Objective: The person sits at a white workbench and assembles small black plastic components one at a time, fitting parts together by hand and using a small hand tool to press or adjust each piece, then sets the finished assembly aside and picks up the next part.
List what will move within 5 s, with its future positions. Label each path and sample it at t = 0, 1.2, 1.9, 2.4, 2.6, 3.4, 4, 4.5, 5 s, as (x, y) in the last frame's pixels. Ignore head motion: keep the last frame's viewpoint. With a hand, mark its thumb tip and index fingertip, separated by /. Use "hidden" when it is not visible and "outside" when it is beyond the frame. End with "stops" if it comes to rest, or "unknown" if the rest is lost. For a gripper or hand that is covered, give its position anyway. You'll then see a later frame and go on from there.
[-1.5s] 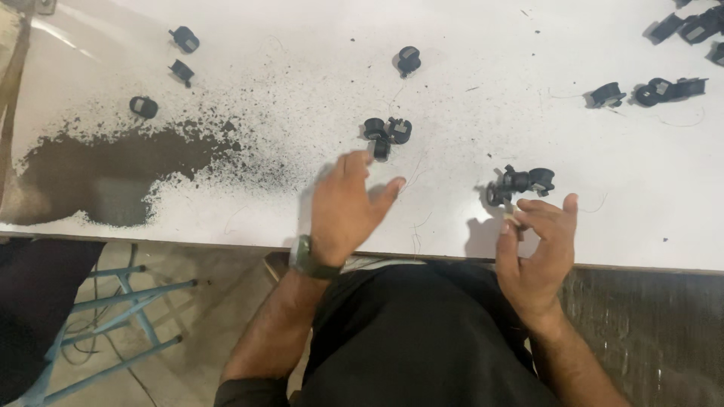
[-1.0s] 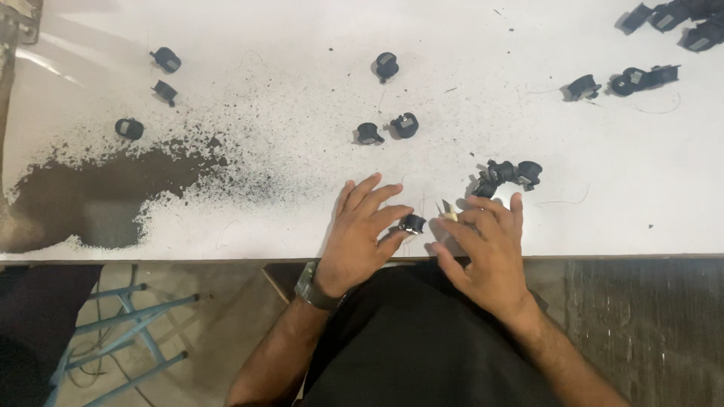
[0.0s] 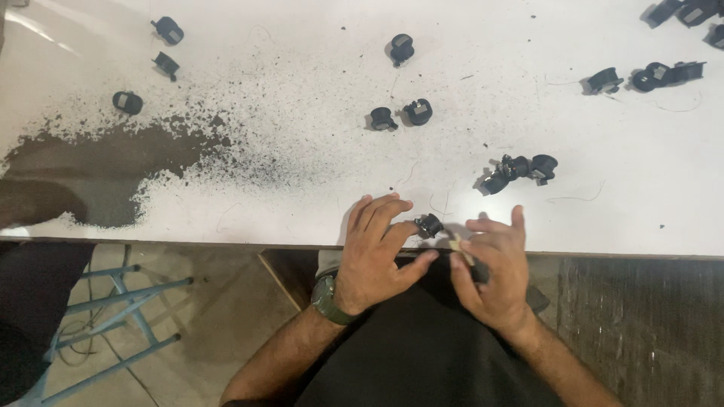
small blade tool with taped handle: (466, 256) (447, 258) (447, 254) (450, 236) (463, 207) (446, 215) (445, 218) (445, 262) (453, 267)
left hand: (425, 253)/(415, 230) (418, 240)/(417, 232) (419, 239)/(420, 231) (412, 239)/(407, 221) (413, 239)/(410, 209) (401, 243)/(404, 237) (402, 239)/(402, 232) (417, 244)/(410, 238) (421, 245)/(416, 240)
right hand: (456, 252)/(463, 244) (439, 251)/(443, 247) (437, 249)/(441, 244) (447, 246)/(440, 237) (443, 242)/(452, 217) (430, 245)/(438, 223) (428, 250)/(437, 229) (436, 258)/(443, 250) (443, 258)/(444, 251)

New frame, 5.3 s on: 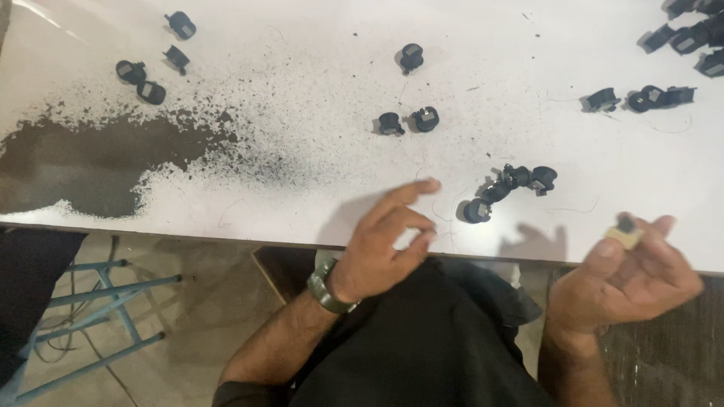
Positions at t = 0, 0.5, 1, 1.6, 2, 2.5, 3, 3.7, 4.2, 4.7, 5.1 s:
small blade tool with taped handle: (623, 235) hidden hidden (528, 178) (430, 200) (448, 209) (461, 220) (452, 262) (449, 264) (449, 270) (454, 271)
black plastic bobbin: (476, 210) (476, 210) (494, 207) (594, 116) stops
black plastic bobbin: (389, 123) (389, 123) (389, 123) (399, 173) (404, 214) (436, 229) stops
black plastic bobbin: (424, 119) (424, 119) (424, 119) (405, 138) (416, 163) stops
bunch of black plastic bobbins: (518, 180) (504, 166) (600, 84) stops
left hand: (433, 237)/(430, 230) (466, 235)/(455, 186) (326, 222)/(320, 196) (406, 183)/(407, 167) (395, 224)/(396, 213) (385, 239)/(395, 207) (424, 246)/(432, 230) (423, 245)/(424, 239) stops
right hand: (596, 236)/(633, 239) (507, 169)/(504, 150) (469, 243)/(460, 234) (532, 186)/(528, 177) (412, 242)/(418, 206) (427, 247)/(440, 218) (439, 249)/(452, 226) (440, 256)/(446, 246) (438, 258)/(443, 251) (440, 258)/(442, 255) (442, 254)/(444, 251)

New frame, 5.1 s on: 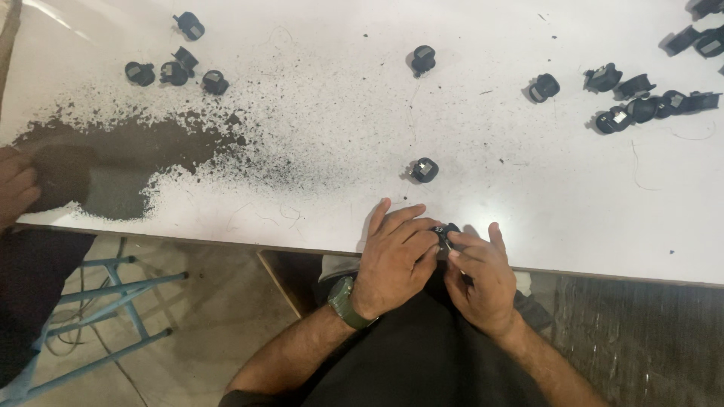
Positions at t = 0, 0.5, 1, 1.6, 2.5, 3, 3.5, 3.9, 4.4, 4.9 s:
small blade tool with taped handle: (464, 276) (485, 225) (463, 223) (467, 224) (460, 229) (461, 229) (470, 267) (460, 271) stops
black plastic bobbin: (448, 235) (453, 236) (462, 242) (468, 239) (471, 241) (468, 240) (466, 240) (463, 241) (470, 241) (472, 241)
left hand: (433, 249)/(436, 242) (436, 249)/(441, 212) (427, 243)/(432, 235) (423, 241)/(426, 223) (436, 253)/(438, 242) (423, 239)/(421, 235) (435, 244)/(434, 232) (433, 245)/(433, 246) stops
right hand: (451, 258)/(454, 255) (464, 249)/(467, 231) (445, 254)/(453, 230) (444, 252)/(455, 230) (439, 258)/(450, 236) (439, 258)/(449, 235) (458, 265)/(474, 251) (447, 266)/(457, 259) stops

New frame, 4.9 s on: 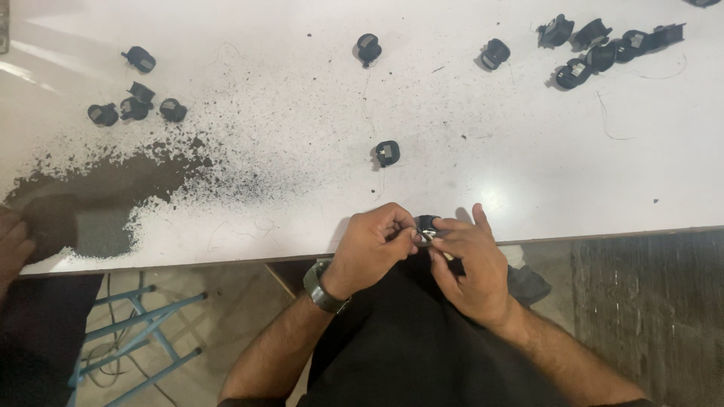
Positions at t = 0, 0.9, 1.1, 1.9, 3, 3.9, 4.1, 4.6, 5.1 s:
small blade tool with taped handle: (447, 256) (446, 257) (451, 250) (454, 249) (496, 180) (449, 202) (459, 232) (450, 254) (448, 257)
black plastic bobbin: (428, 227) (425, 224) (424, 224) (423, 223) (518, 109) stops
black plastic bobbin: (386, 153) (386, 153) (386, 153) (386, 153) (386, 151) (428, 219) stops
left hand: (412, 231)/(413, 232) (416, 233)/(414, 233) (416, 233)/(411, 235) (418, 232)/(413, 234) (392, 159)/(370, 142) (415, 238)/(418, 226) (414, 237)/(414, 228) (418, 238)/(417, 234) (418, 235)/(413, 229)
right hand: (433, 249)/(440, 245) (433, 245)/(438, 241) (439, 246)/(442, 237) (442, 244)/(442, 235) (498, 189)/(496, 183) (435, 238)/(443, 211) (447, 239)/(447, 230) (437, 245)/(441, 238) (435, 248)/(439, 241)

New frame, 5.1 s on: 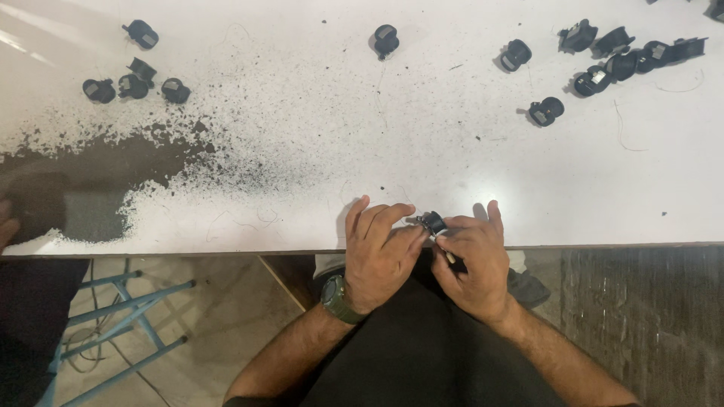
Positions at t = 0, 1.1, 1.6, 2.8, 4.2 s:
small blade tool with taped handle: (450, 258) (470, 208) (449, 205) (459, 261) (471, 178)
black plastic bobbin: (432, 223) (433, 220) (432, 223) (442, 229) (551, 105)
black plastic bobbin: (386, 40) (386, 40) (386, 40) (386, 40) (417, 163)
left hand: (422, 234)/(418, 228) (412, 220)/(408, 205) (412, 231)/(411, 224) (429, 239)/(421, 233) (430, 170)/(427, 161)
right hand: (438, 248)/(443, 242) (462, 228)/(459, 220) (431, 238)/(441, 215) (447, 252)/(455, 245) (442, 219)/(456, 186)

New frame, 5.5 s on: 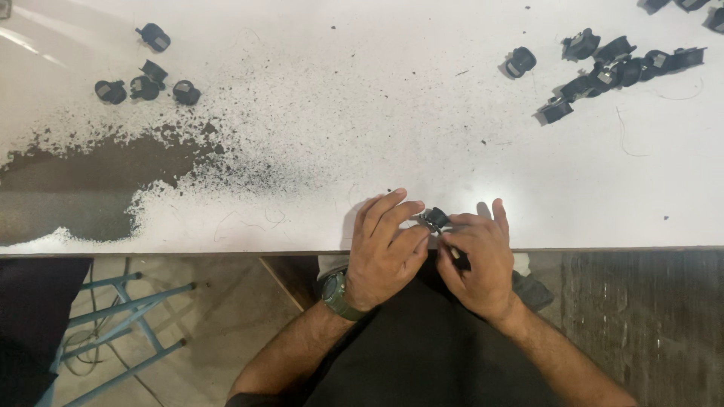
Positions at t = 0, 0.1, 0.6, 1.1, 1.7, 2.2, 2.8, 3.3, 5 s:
small blade tool with taped handle: (455, 253) (454, 253) (452, 260) (450, 259) (458, 232) (449, 212) (450, 216) (453, 263) hidden
left hand: (424, 235)/(424, 229) (422, 236)/(421, 231) (422, 234)/(419, 229) (420, 234)/(422, 226) (416, 234)/(410, 227) (411, 231)/(411, 221) (416, 231)/(414, 222) (420, 243)/(412, 237) (188, 227)/(174, 216)
right hand: (443, 246)/(448, 237) (442, 246)/(447, 238) (439, 253)/(443, 245) (440, 246)/(442, 246) (453, 236)/(442, 227) (430, 239)/(439, 216) (433, 244)/(439, 221) (440, 253)/(448, 245) unknown

